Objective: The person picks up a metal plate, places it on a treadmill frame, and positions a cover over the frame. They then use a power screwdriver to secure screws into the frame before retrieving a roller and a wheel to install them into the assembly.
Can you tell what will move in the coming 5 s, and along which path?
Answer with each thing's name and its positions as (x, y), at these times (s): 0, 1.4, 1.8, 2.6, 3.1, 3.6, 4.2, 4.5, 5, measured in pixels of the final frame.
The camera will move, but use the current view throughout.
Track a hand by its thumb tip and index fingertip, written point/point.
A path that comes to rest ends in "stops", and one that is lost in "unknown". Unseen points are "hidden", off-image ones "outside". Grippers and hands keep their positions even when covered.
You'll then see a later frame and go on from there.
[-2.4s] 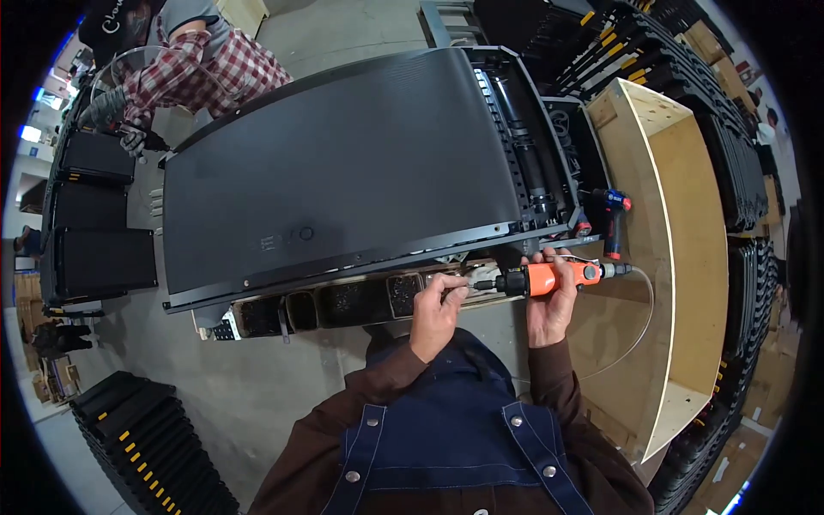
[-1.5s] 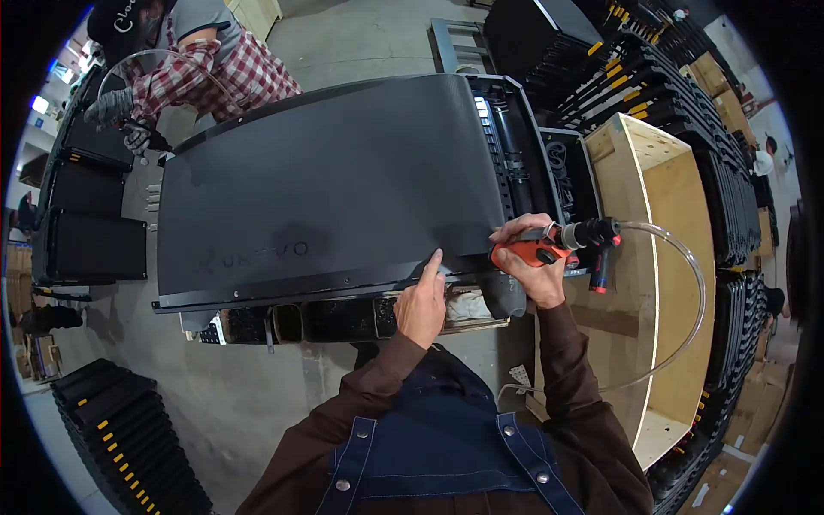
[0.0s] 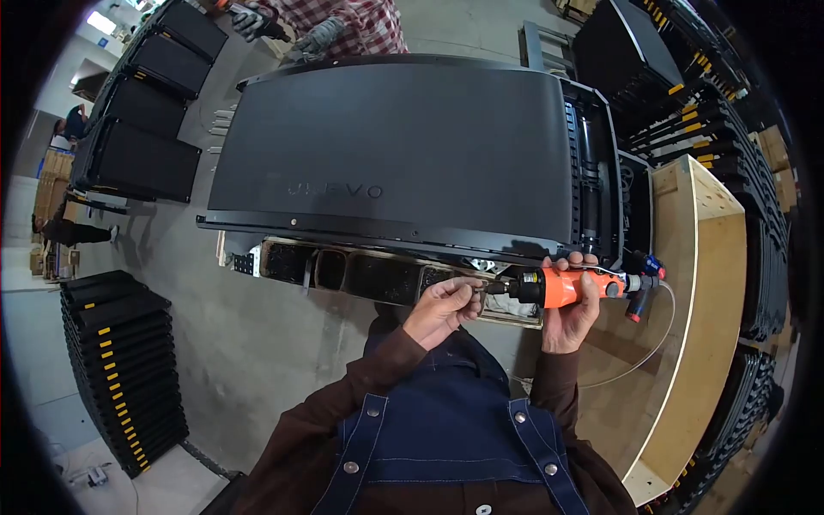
orange pneumatic screwdriver: (564, 286) (313, 227) (299, 210) (292, 203) (288, 184) (319, 199) (308, 216) (258, 196) (197, 194)
left hand: (465, 287)/(477, 285) (279, 234)/(287, 242) (285, 218)/(292, 226) (282, 264)/(297, 262) (277, 275)/(286, 267) (261, 260)/(272, 255) (221, 249)/(221, 247) (206, 233)/(212, 234) (205, 219)/(206, 225)
right hand: (586, 277)/(591, 259) (253, 217)/(268, 188) (237, 211)/(253, 183) (233, 215)/(237, 192) (229, 210)/(227, 194) (265, 192)/(273, 170) (267, 197)/(272, 194) (211, 187)/(221, 176) (161, 208)/(162, 188)

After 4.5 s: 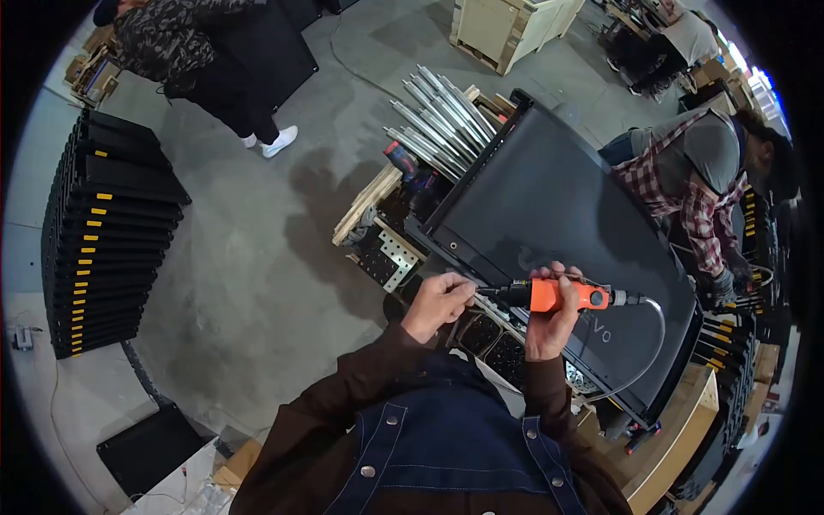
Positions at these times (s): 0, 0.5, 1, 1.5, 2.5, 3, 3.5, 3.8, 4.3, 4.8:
orange pneumatic screwdriver: (558, 296) (509, 242) (498, 231) (527, 229) (576, 440) (580, 411) (580, 411) hidden hidden hidden
steel roller with black pulley wheel: hidden hidden hidden hidden hidden hidden hidden hidden (587, 461) (616, 506)
left hand: (469, 283)/(472, 286) (448, 245)/(460, 262) (450, 283)/(459, 303) (441, 318)/(446, 330) (499, 368)/(498, 371) (536, 418)/(530, 417) (632, 477)/(634, 475) (644, 495)/(647, 494) (638, 488)/(641, 487) (639, 499)/(647, 502)
right hand: (565, 279)/(570, 270) (461, 222)/(487, 199) (435, 219)/(456, 193) (495, 207)/(519, 188) (581, 449)/(586, 442) (588, 425)/(591, 424) (623, 490)/(625, 483) (627, 497)/(624, 495) (585, 456)/(575, 459) (625, 507)/(627, 499)

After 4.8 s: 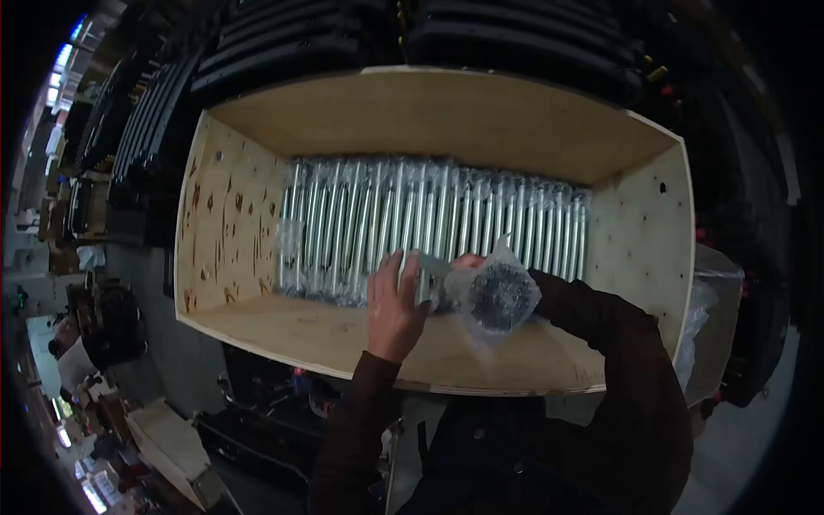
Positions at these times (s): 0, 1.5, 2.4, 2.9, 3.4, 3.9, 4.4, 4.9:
steel roller with black pulley wheel: (482, 288) outside (294, 512) outside outside (346, 513) outside (215, 485)
black rubber drive belt loop: hidden hidden hidden hidden outside outside outside (183, 440)
left hand: (423, 301)/(417, 261) outside/(389, 514) outside/(306, 506) outside/(313, 513) outside outside outside (190, 485)/(187, 484)
right hand: (474, 268)/(452, 273) outside (255, 413)/(255, 406) (275, 394)/(273, 384) outside outside outside (182, 453)/(187, 443)

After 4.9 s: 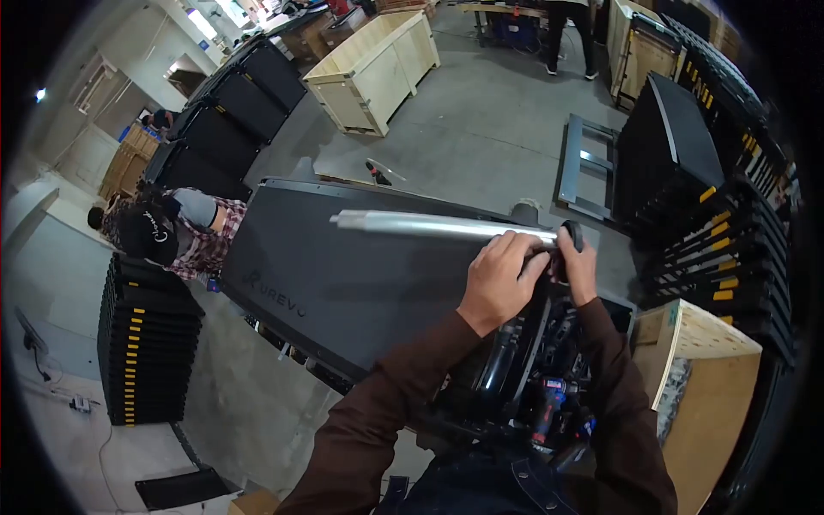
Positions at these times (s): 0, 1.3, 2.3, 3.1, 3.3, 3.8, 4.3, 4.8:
steel roller with black pulley wheel: (457, 229) (440, 309) (483, 319) stops
black rubber drive belt loop: (570, 241) (446, 208) (519, 215) stops
small dark bolt: hidden hidden hidden hidden hidden hidden (516, 442) (462, 463)
left hand: (538, 261)/(530, 242) (404, 411)/(405, 406) (441, 420)/(431, 421) (447, 413)/(440, 408) (424, 427)/(419, 420) (401, 413)/(400, 409) (405, 411)/(401, 411) (397, 411)/(397, 409)
right hand: (558, 233)/(558, 238) (424, 199)/(450, 211) (516, 213)/(525, 228) (516, 400)/(516, 399) (503, 403)/(505, 402) (536, 388)/(533, 388) (513, 444)/(516, 439) (455, 465)/(458, 461)

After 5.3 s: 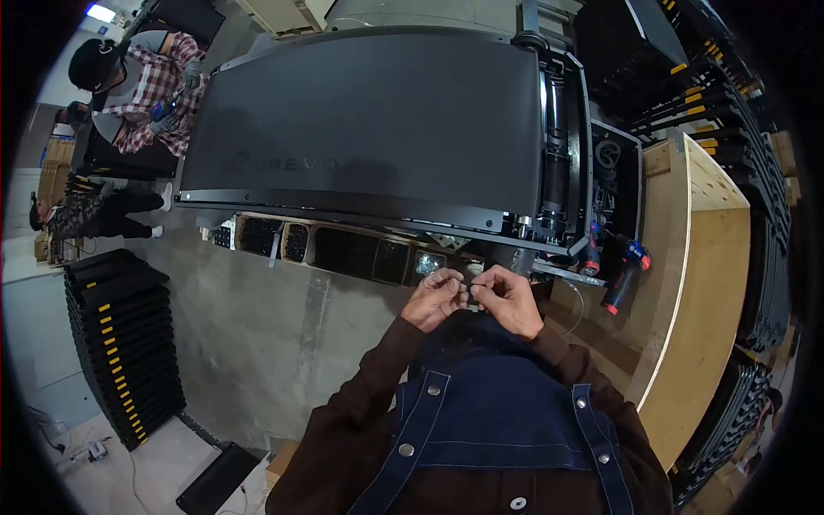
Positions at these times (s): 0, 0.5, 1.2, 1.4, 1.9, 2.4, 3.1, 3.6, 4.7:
blue and red cordless drill with long bit: (631, 264) (631, 264) (631, 264) (631, 264) (631, 264) (630, 262) (623, 301) (630, 285) (638, 266)
small dark bolt: (471, 286) (504, 285) (547, 228) (534, 222) (538, 229) stops
left hand: (450, 281)/(457, 276) (509, 279)/(509, 274) (548, 213)/(560, 200) (532, 220)/(549, 212) (525, 224)/(539, 225) (527, 227)/(539, 228) (522, 227)/(532, 226) (522, 229)/(531, 225) (525, 227)/(539, 227)
right hand: (477, 289)/(476, 288) (525, 287)/(526, 285) (569, 233)/(570, 232) (552, 233)/(553, 228) (563, 237)/(561, 226) (623, 268)/(631, 271) (621, 315)/(616, 295) (622, 304)/(621, 292) (632, 285)/(631, 264)

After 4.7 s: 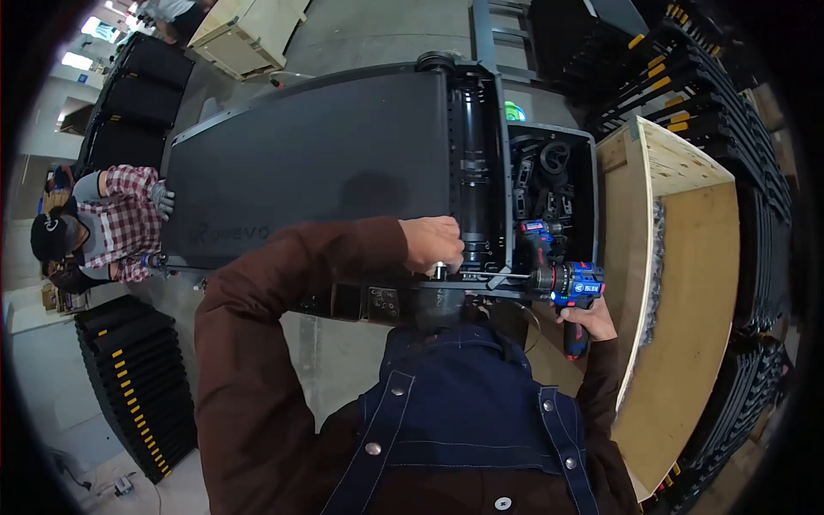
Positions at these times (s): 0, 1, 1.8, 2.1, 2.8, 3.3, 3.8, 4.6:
blue and red cordless drill with long bit: (577, 288) (581, 259) stops
blue and red cordless drill: (536, 239) (536, 237) (558, 338) (525, 367) (522, 376) (600, 324) (629, 286) (624, 269)
left hand: (432, 273)/(448, 270) (399, 351)/(397, 345) (357, 301)/(354, 298) (350, 304)/(348, 302) (437, 314)/(450, 318) (533, 255)/(539, 264) (565, 225)/(571, 232) (582, 207)/(585, 212)
right hand: (564, 313)/(567, 288) (526, 253)/(549, 234) (548, 345)/(555, 319) (514, 365)/(528, 334) (498, 387)/(502, 356) (579, 340)/(586, 306) (612, 305)/(614, 269) (604, 285)/(604, 266)

